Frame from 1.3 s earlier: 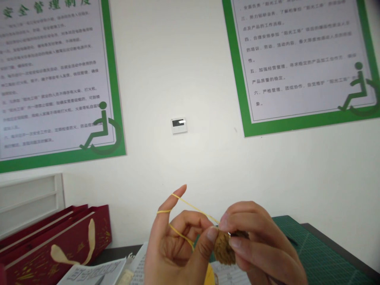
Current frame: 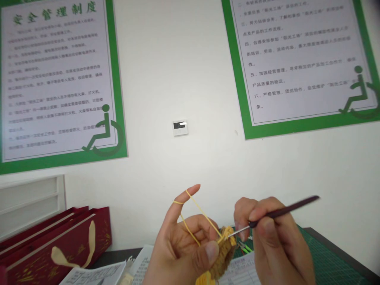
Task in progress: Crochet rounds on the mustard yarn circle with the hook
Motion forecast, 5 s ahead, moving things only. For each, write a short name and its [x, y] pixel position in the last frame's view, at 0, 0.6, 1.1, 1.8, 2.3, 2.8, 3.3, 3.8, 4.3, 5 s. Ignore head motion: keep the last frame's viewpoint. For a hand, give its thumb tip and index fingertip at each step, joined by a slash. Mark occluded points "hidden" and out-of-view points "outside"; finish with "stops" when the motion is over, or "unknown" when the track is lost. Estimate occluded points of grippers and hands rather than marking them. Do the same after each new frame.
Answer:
crochet hook with maroon handle: [272, 215] [249, 215] [259, 229] [264, 249] [247, 216] [249, 218] [249, 216] [264, 219] [254, 221] [267, 222]
mustard crochet circle with yellow yarn: [222, 253] [216, 251] [226, 254] [223, 260] [222, 265] [228, 270] [225, 259] [224, 262] [229, 245] [235, 251]
right hand: [263, 217]/[252, 223] [238, 216]/[240, 224] [245, 239]/[240, 234] [242, 247]/[239, 239] [252, 213]/[241, 226] [255, 205]/[250, 227] [250, 217]/[236, 228] [256, 229]/[243, 231] [260, 228]/[242, 233] [255, 228]/[241, 230]

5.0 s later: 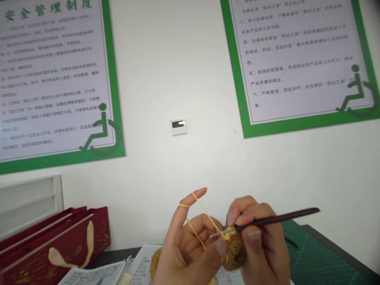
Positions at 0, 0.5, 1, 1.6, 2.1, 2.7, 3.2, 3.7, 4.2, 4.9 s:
crochet hook with maroon handle: [265, 221] [254, 220] [263, 241] [252, 215] [274, 223] [263, 256] [267, 250] [252, 214] [274, 253] [253, 238]
mustard crochet circle with yellow yarn: [233, 250] [229, 247] [227, 258] [231, 262] [233, 271] [234, 269] [225, 263] [231, 277] [236, 272] [236, 265]
left hand: [225, 236]/[201, 189] [221, 230]/[182, 181] [223, 242]/[208, 190] [225, 250]/[198, 185] [223, 260]/[217, 196] [227, 259]/[221, 200] [224, 244]/[207, 190] [217, 269]/[221, 208] [231, 269]/[228, 207] [237, 252]/[221, 201]
right hand: [254, 227]/[240, 229] [236, 221]/[235, 224] [243, 249]/[239, 242] [243, 212]/[241, 223] [273, 228]/[260, 230] [263, 256]/[258, 247] [229, 242]/[233, 241] [257, 202]/[247, 219] [260, 255]/[256, 245] [239, 232]/[232, 240]

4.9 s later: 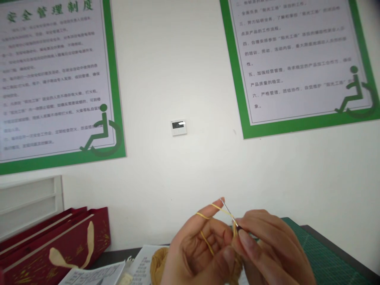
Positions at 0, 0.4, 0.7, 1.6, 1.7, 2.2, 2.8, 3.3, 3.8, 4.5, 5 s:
crochet hook with maroon handle: [252, 237] [252, 210] [252, 225] [257, 208] [252, 208] [242, 210] [261, 211] [233, 215] [247, 205] [250, 212] [263, 215]
mustard crochet circle with yellow yarn: [235, 263] [232, 277] [227, 258] [233, 279] [233, 279] [235, 259] [235, 278] [230, 260] [226, 259] [227, 256] [226, 259]
left hand: [236, 250]/[220, 200] [222, 274]/[224, 227] [228, 247]/[221, 219] outside/[226, 238] [227, 284]/[229, 246] [231, 248]/[200, 185] outside/[221, 200] [228, 246]/[213, 197] [225, 234]/[220, 206] [225, 221]/[210, 201] [223, 218]/[209, 200]
right hand: [238, 231]/[232, 239] [254, 193]/[250, 214] [226, 221]/[235, 224] [260, 198]/[253, 213] [250, 194]/[250, 214] [227, 206]/[233, 219] [258, 210]/[249, 218] [224, 221]/[224, 222] [235, 205]/[233, 209] [235, 210]/[235, 212] [237, 212]/[235, 215]

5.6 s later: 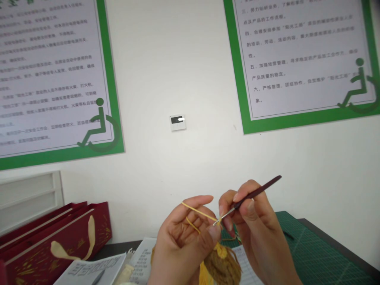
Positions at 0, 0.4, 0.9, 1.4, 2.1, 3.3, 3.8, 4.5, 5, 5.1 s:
crochet hook with maroon handle: [248, 198] [264, 198] [280, 209] [295, 231] [294, 243] [271, 217] [236, 201] [242, 214] [235, 198] [236, 199]
mustard crochet circle with yellow yarn: [223, 264] [224, 265] [225, 265] [224, 262] [225, 261] [213, 256] [214, 256] [218, 251] [214, 260] [215, 262]
left hand: [226, 222]/[212, 199] [228, 225]/[215, 203] [225, 223]/[215, 204] [225, 222]/[212, 202] [226, 223]/[209, 198] [216, 214]/[195, 185] [218, 217]/[209, 198] [214, 211]/[198, 192] [219, 226]/[207, 189] [220, 230]/[210, 191]
right hand: [246, 198]/[238, 205] [257, 202]/[248, 206] [259, 211]/[253, 213] [255, 233]/[247, 226] [251, 236]/[246, 226] [246, 216]/[239, 216] [221, 199]/[224, 213] [222, 214]/[222, 213] [234, 194]/[226, 205] [237, 193]/[228, 203]

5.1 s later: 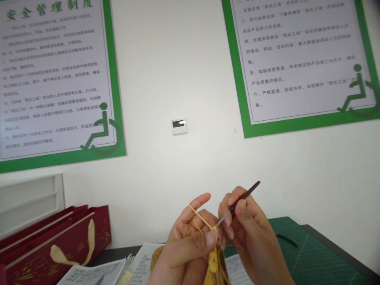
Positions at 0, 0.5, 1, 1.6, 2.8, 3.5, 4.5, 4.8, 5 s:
crochet hook with maroon handle: [236, 204] [236, 209] [240, 205] [253, 201] [277, 231] [278, 225] [234, 210] [234, 212] [245, 217]
mustard crochet circle with yellow yarn: [216, 267] [214, 270] [223, 259] [221, 260] [221, 257] [216, 249] [225, 255] [225, 254] [227, 257]
left hand: [221, 235]/[211, 195] [224, 243]/[212, 213] [223, 224]/[209, 206] [222, 224]/[211, 208] [221, 223]/[208, 204] [216, 216]/[203, 199] [223, 224]/[212, 203] [225, 224]/[214, 203] [227, 227]/[216, 204]
right hand: [237, 198]/[229, 208] [235, 194]/[230, 218] [233, 205]/[228, 210] [250, 202]/[241, 207] [249, 228]/[240, 224] [242, 219]/[237, 220] [224, 206]/[230, 221] [227, 204]/[233, 216] [227, 219]/[236, 217]

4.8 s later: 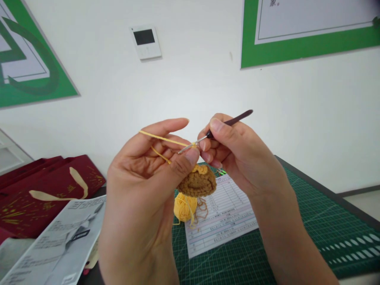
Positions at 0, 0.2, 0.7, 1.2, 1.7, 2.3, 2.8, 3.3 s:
crochet hook with maroon handle: [216, 131] [233, 132] [245, 127] [242, 124] [246, 123] [238, 121] [235, 119] [287, 122]
mustard crochet circle with yellow yarn: [198, 181] [200, 184] [205, 185] [199, 179] [198, 181] [199, 179] [195, 179] [194, 181]
left hand: [200, 148]/[185, 122] [204, 151]/[188, 123] [208, 154]/[189, 124] [201, 144]/[179, 117] [198, 147]/[178, 123] [200, 145]/[179, 123] [196, 139]/[176, 122] [198, 141]/[175, 123]
right hand: [205, 121]/[214, 139] [204, 138]/[218, 137] [204, 135]/[223, 142] [201, 126]/[224, 137] [203, 128]/[218, 134] [205, 126]/[214, 130] [204, 128]/[212, 131] [231, 122]/[230, 128]

